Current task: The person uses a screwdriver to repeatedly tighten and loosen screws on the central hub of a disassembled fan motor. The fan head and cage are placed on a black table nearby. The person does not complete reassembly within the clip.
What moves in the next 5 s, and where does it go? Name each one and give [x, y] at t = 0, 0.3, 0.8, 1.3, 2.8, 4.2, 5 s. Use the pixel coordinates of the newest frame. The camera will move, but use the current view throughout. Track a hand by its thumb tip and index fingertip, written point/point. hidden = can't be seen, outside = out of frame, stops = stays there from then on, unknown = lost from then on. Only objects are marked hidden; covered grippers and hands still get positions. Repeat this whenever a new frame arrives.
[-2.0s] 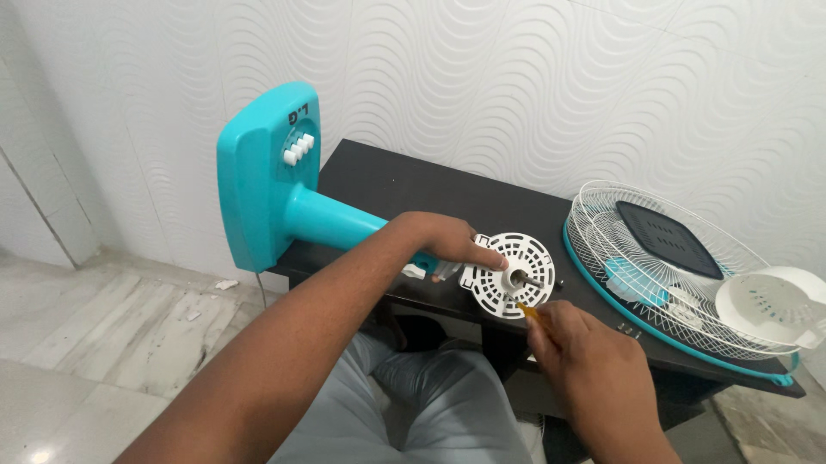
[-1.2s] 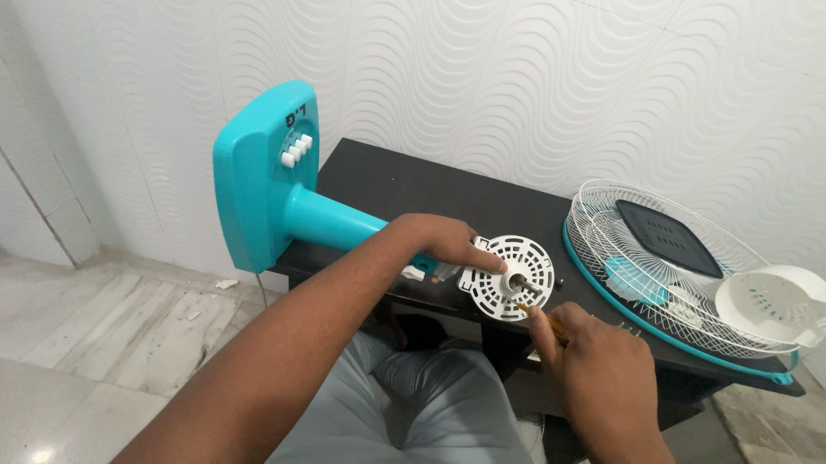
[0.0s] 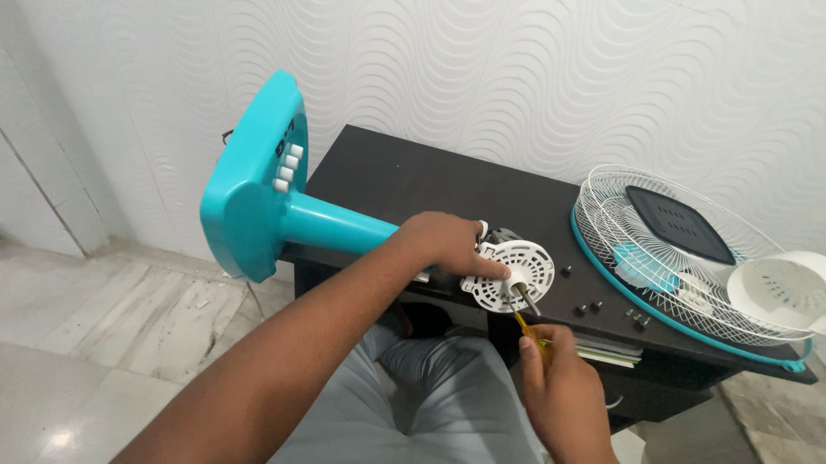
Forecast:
teal table fan body with white motor cover: [328, 226] [328, 228] [334, 228] [328, 228] [324, 209] [325, 203] [326, 202]
yellow-handled screwdriver: [527, 330] [515, 327] [525, 330] [511, 327] [555, 286] [552, 313] [553, 314]
left hand: [504, 281]/[472, 239] [503, 286]/[472, 237] [502, 288]/[475, 237] [498, 290]/[476, 226] [507, 249]/[454, 273] [508, 245]/[465, 255] [509, 254]/[468, 256]
right hand: [529, 345]/[541, 340] [511, 343]/[523, 339] [534, 333]/[517, 338] [515, 330]/[512, 330] [546, 287]/[531, 299] [535, 306]/[528, 313] [536, 309]/[529, 317]

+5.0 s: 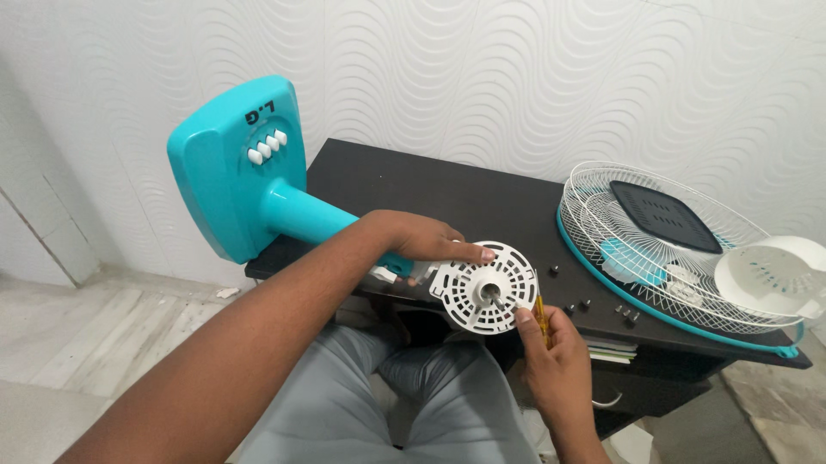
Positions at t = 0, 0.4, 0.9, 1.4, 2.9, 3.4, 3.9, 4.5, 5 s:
yellow-handled screwdriver: [541, 314] [545, 294] [544, 280] [545, 284] [546, 279] [547, 280] [550, 274] [547, 304] [523, 308]
right hand: [524, 311]/[518, 319] [534, 298]/[527, 309] [534, 285]/[519, 299] [538, 290]/[519, 302] [538, 285]/[526, 282] [539, 283]/[524, 284] [541, 275]/[524, 279] [506, 301]/[551, 253] [463, 334]/[558, 258]

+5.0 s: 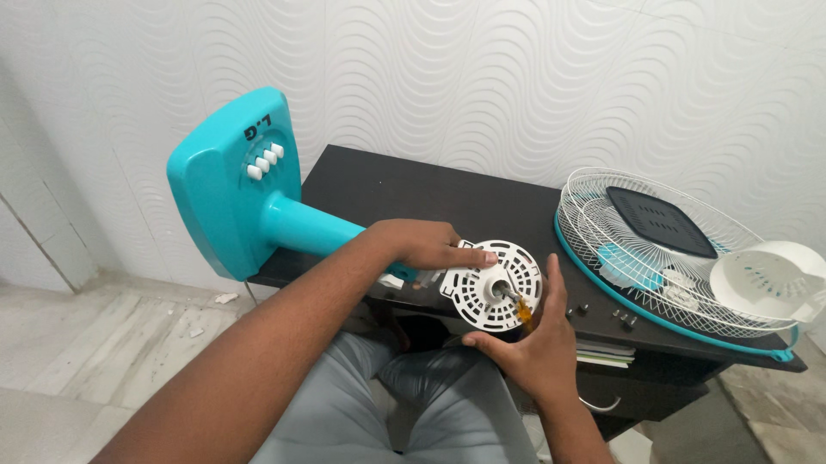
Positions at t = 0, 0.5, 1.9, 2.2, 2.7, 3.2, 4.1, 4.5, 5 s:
yellow-handled screwdriver: [523, 311] [525, 318] [525, 320] [527, 320] [524, 322] [522, 330] [662, 362] [673, 346] [649, 324]
right hand: [464, 337]/[557, 261] [466, 325]/[554, 261] [470, 324]/[546, 271] [470, 326]/[543, 271] [468, 328]/[547, 276] [470, 335]/[549, 277] [635, 346]/[638, 343] [651, 330]/[660, 323] [646, 328]/[645, 307]

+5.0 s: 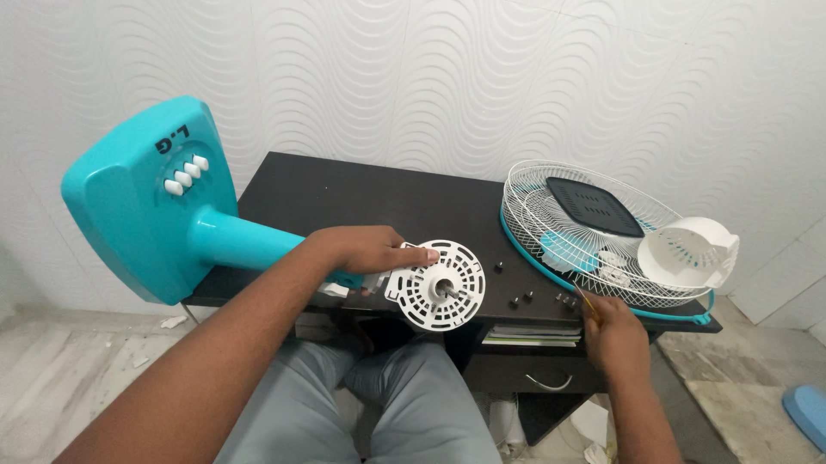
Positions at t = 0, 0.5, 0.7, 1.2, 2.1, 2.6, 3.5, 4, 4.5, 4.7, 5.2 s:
yellow-handled screwdriver: [589, 307] [588, 301] [589, 302] [596, 309] [491, 306] [489, 305] [500, 306] [496, 298] [494, 291] [490, 294] [498, 296]
small metal screw: [573, 302] [573, 302] [574, 303] [562, 293] [454, 295] [455, 295] [457, 297] [457, 291] hidden hidden hidden
left hand: [438, 257]/[395, 281] [440, 257]/[397, 278] [439, 258]/[398, 283] [438, 260]/[400, 276] [440, 259]/[400, 278] [441, 260]/[398, 282] [441, 261]/[397, 281] [440, 261]/[401, 265] stops
right hand: [586, 311]/[584, 291] [585, 307]/[587, 295] [579, 305]/[584, 299] [568, 295]/[579, 291] [471, 302]/[473, 286] [471, 304]/[476, 291] [468, 305]/[475, 296] [466, 297]/[473, 290] [463, 289]/[468, 278] [465, 293]/[471, 280] [467, 294]/[481, 274]

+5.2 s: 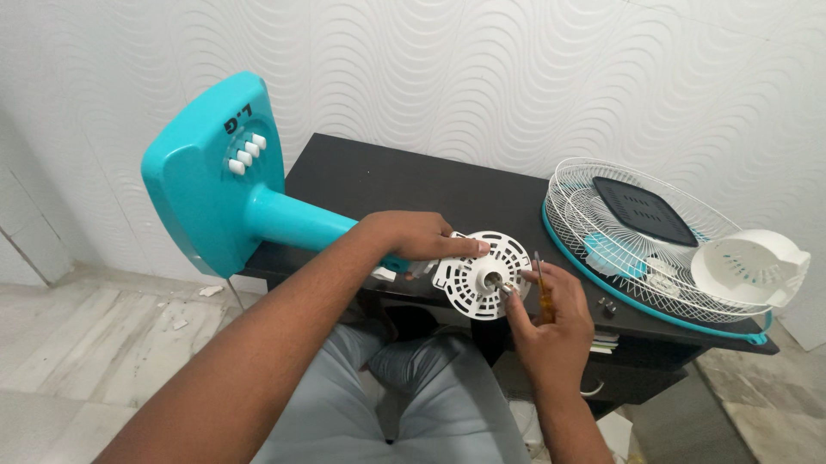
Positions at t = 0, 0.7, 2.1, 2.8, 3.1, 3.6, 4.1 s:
yellow-handled screwdriver: [545, 295] [532, 298] [555, 311] [551, 326] [549, 327] [542, 327] [548, 322]
right hand: [512, 290]/[528, 271] [511, 296]/[520, 284] [567, 323]/[562, 306] [536, 327]/[547, 307] [534, 330]/[542, 310] [530, 331]/[541, 311] [532, 311]/[550, 307]

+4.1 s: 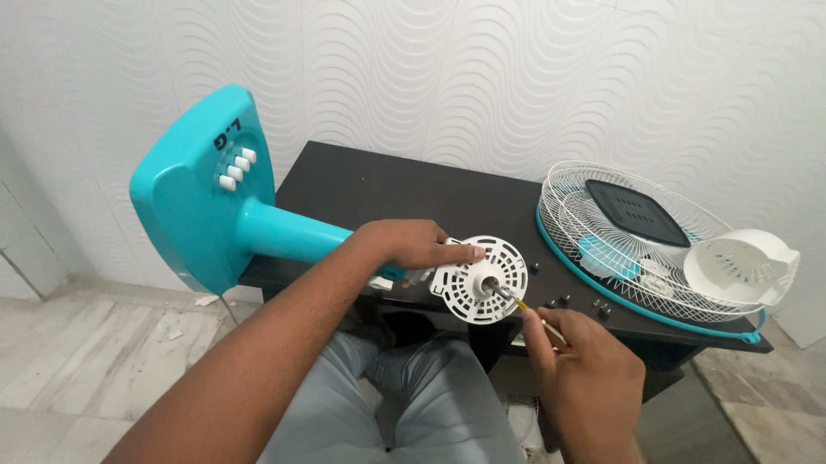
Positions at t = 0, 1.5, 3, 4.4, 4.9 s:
yellow-handled screwdriver: [542, 325] [539, 330] [527, 322] [674, 313] [648, 300]
right hand: [526, 315]/[544, 310] [527, 337]/[561, 318] [540, 322]/[547, 342] [632, 328]/[640, 318] [604, 316]/[615, 312]

